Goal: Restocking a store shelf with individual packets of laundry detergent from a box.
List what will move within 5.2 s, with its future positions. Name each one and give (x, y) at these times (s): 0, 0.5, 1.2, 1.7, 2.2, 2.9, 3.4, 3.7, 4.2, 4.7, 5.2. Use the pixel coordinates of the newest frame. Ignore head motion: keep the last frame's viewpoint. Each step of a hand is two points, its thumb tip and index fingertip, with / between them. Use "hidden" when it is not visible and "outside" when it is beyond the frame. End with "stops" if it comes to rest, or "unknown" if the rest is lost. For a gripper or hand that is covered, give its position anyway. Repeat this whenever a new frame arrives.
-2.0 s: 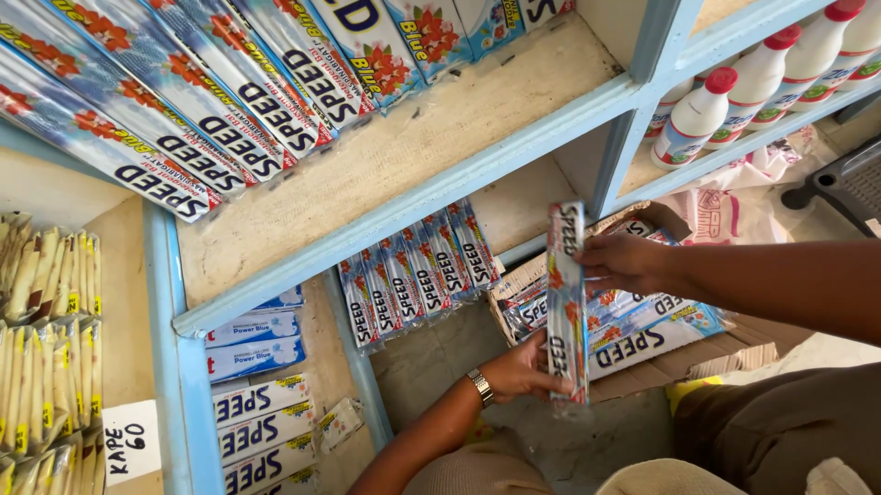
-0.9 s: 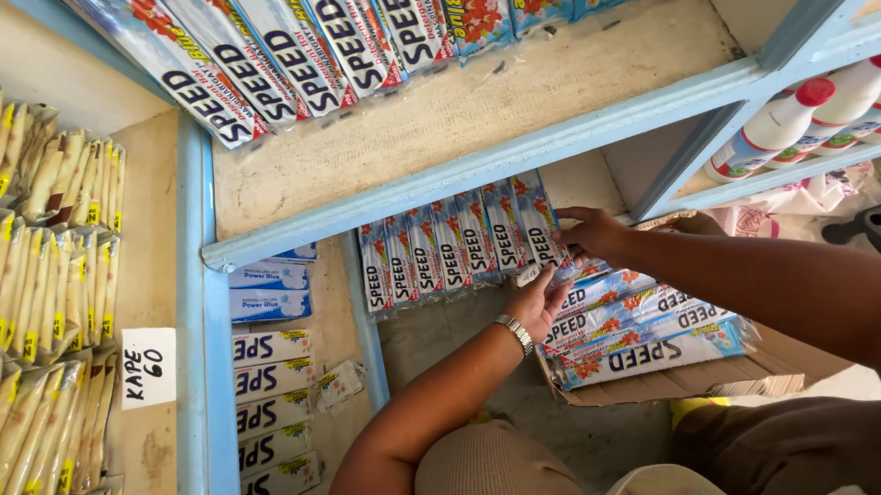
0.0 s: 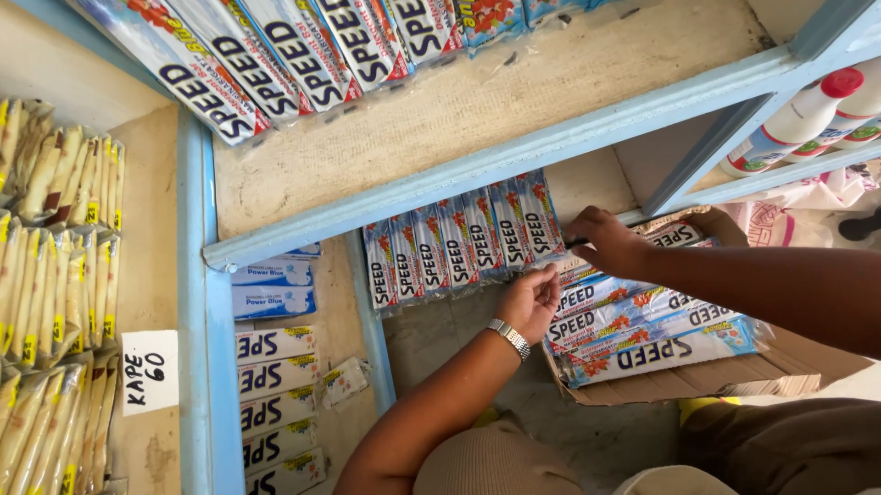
Speed detergent bar packet: hidden hidden hidden (620, 300) (622, 300) (623, 301) (577, 295) (576, 302) (567, 273) (568, 276) (582, 242)
open cardboard box of detergent: (661, 316) (648, 315) (644, 328) stops
left hand: (545, 270)/(544, 267) (549, 373)/(540, 377) (574, 384)/(573, 382) (575, 378)/(581, 341) (567, 380)/(573, 352) (565, 279)/(562, 264) (553, 267)/(543, 251) (555, 276)/(540, 252) (591, 320)/(580, 322) (599, 357)/(590, 337) (596, 316)/(593, 297)
right hand: (576, 251)/(569, 233) (592, 280)/(573, 255) (606, 319)/(565, 289) (694, 314)/(657, 270) (694, 315)/(666, 284) (700, 338)/(687, 332) (637, 360)/(616, 349) (628, 366)/(601, 355) (609, 322)/(594, 308) (596, 307)/(594, 308) (601, 268)/(599, 275)

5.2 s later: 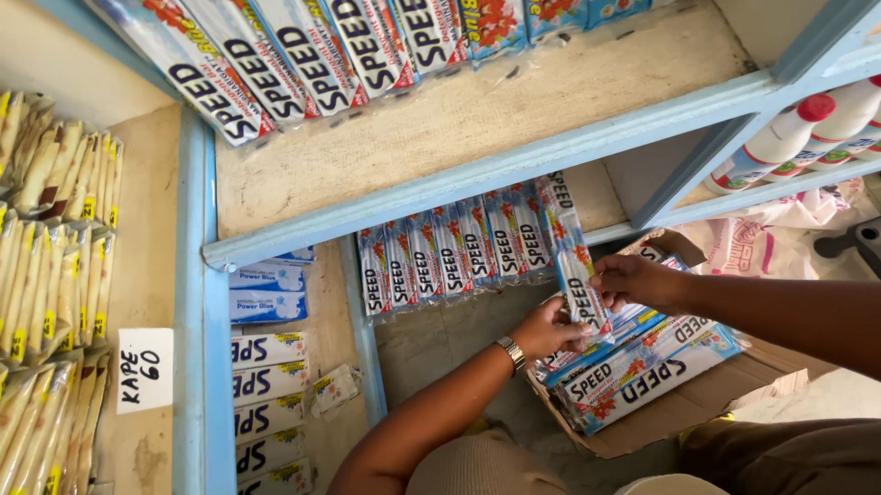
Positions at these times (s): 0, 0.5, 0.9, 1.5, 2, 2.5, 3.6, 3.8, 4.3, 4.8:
Speed detergent bar packet: (573, 256) (570, 246) (563, 235) (560, 247) (548, 196) (575, 201) (592, 201) (593, 176) (550, 171) (591, 163)
open cardboard box of detergent: (641, 346) (641, 346) (641, 346) (641, 346) (641, 346) (641, 346) (641, 346) (641, 346) (641, 346) (611, 306)
left hand: (588, 330)/(584, 310) (586, 312)/(582, 302) (567, 284)/(572, 283) (547, 287)/(548, 280) (538, 256)/(535, 238) (579, 202)/(582, 186) (578, 200)/(583, 187) (602, 202)/(603, 186) (564, 216)/(555, 205) (541, 295)/(527, 293)
right hand: (593, 281)/(590, 288) (590, 265)/(581, 268) (576, 229)/(573, 229) (574, 232)/(572, 231) (591, 276)/(581, 265) (694, 396)/(685, 370) unknown

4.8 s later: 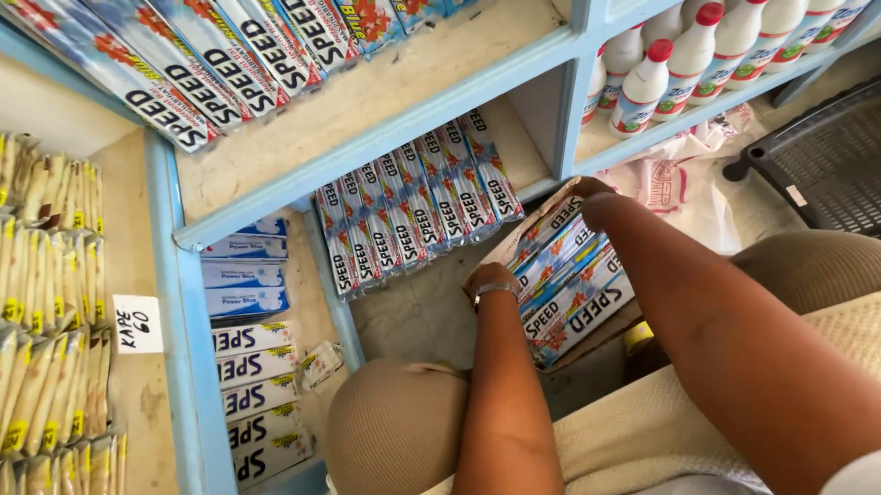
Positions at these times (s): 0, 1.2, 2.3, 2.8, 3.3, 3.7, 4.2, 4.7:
Speed detergent bar packet: hidden (548, 246) (493, 184) (522, 173) (538, 178) (546, 176) (548, 177) (554, 180)
open cardboard box of detergent: (567, 278) (597, 261) stops
left hand: (509, 277)/(497, 277) (513, 296)/(505, 298) (411, 127)/(406, 127) (484, 112)/(473, 107) (521, 130)/(505, 116) (525, 143)/(520, 133) (532, 143)/(526, 136) (554, 147)/(538, 141)
right hand: (555, 225)/(556, 218) (593, 225)/(582, 217) (544, 221)/(526, 208) (547, 216)/(542, 213) (554, 204)/(555, 201) (559, 198)/(555, 198) (563, 196)/(557, 194) (561, 195)/(564, 179)

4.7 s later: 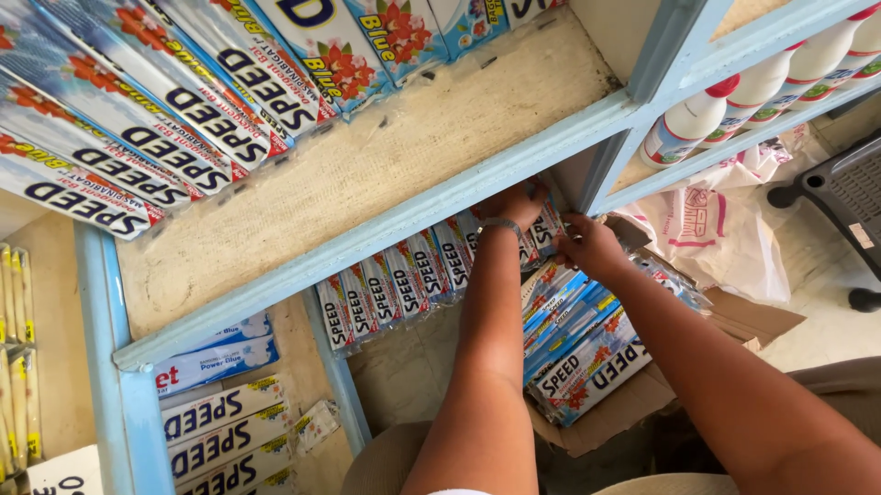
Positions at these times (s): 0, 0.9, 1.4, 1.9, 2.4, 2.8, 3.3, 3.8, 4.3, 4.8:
left hand: (547, 180)/(528, 168) (532, 185)/(502, 167) (535, 178)/(506, 164) (485, 251)/(465, 195) (468, 259)/(454, 222) (434, 252)/(431, 187) (426, 331)/(395, 266) (411, 312)/(409, 264) (418, 333)/(376, 267) (361, 315)/(321, 300)
right hand: (555, 239)/(558, 216) (560, 243)/(566, 231) (528, 274)/(531, 251) (534, 264)/(534, 240) (503, 290)/(485, 270) (484, 315)/(464, 283) (455, 313)/(428, 281) (461, 303)/(423, 277) (454, 307)/(420, 283) (428, 325)/(386, 311)

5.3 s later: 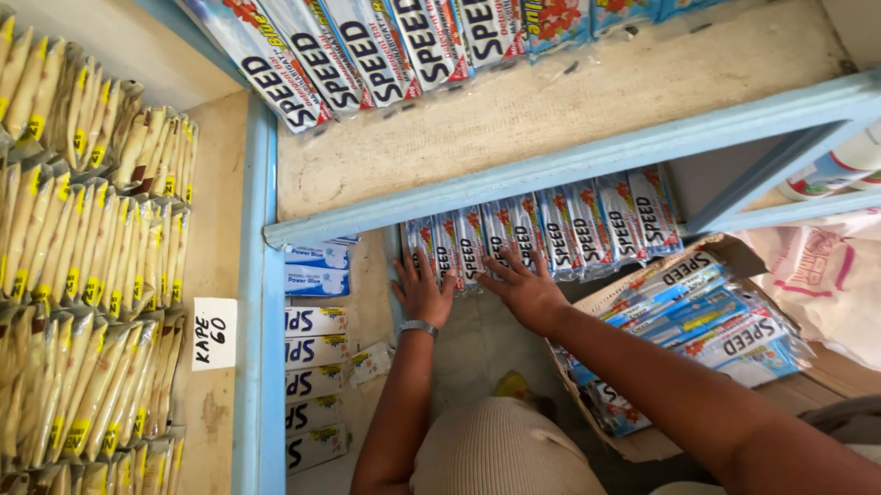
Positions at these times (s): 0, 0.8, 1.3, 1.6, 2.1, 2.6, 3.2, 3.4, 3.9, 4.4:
open cardboard box of detergent: (677, 341) (677, 341) (677, 341) (677, 341) (677, 341) (677, 341) (677, 341) (677, 341) (740, 378) (701, 342)
left hand: (455, 273)/(417, 249) outside outside unknown
right hand: (508, 295)/(481, 273) (732, 239)/(712, 214) (869, 240)/(847, 209) (862, 255)/(841, 223) (818, 307)/(788, 283) (844, 336)/(821, 317) outside/(849, 283) outside (808, 320)/(773, 297) (750, 329)/(737, 303)

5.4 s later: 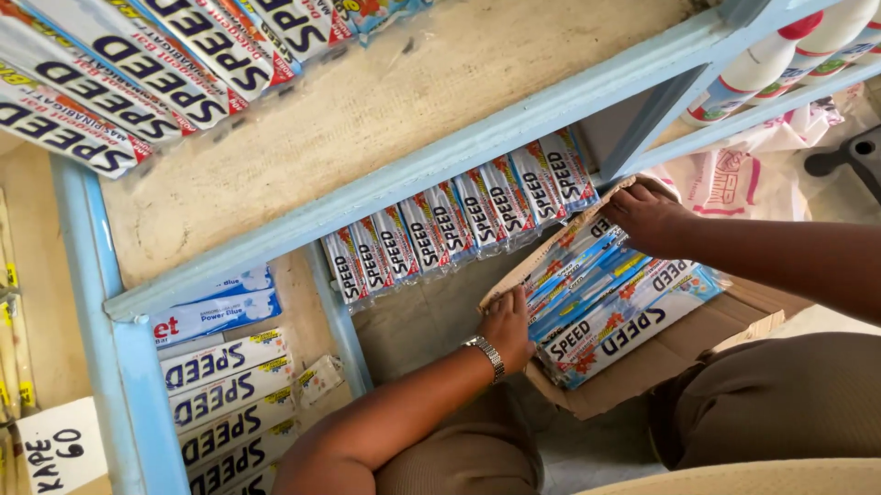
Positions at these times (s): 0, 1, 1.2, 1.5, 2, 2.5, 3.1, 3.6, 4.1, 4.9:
Speed detergent bar packet: hidden (612, 309) (619, 310) (603, 278) (521, 252) (502, 238) (549, 207) (567, 191) (569, 169) (564, 164)
left hand: (532, 344)/(517, 285) (519, 310)/(520, 291) (537, 347)/(534, 305) (525, 295)/(525, 271) (437, 287)/(450, 274) (445, 305)/(456, 283) (543, 284)/(539, 255) (565, 256)/(564, 231) (586, 238)/(578, 205) (538, 315)/(539, 283)
right hand: (624, 249)/(598, 207) (680, 312)/(653, 296) (689, 295)/(671, 287) (680, 270)/(662, 267) (616, 208)/(609, 217) (581, 190)/(570, 175) (568, 213)/(561, 181) (597, 247)/(601, 226) (613, 207)/(608, 203) (626, 234)/(606, 205)

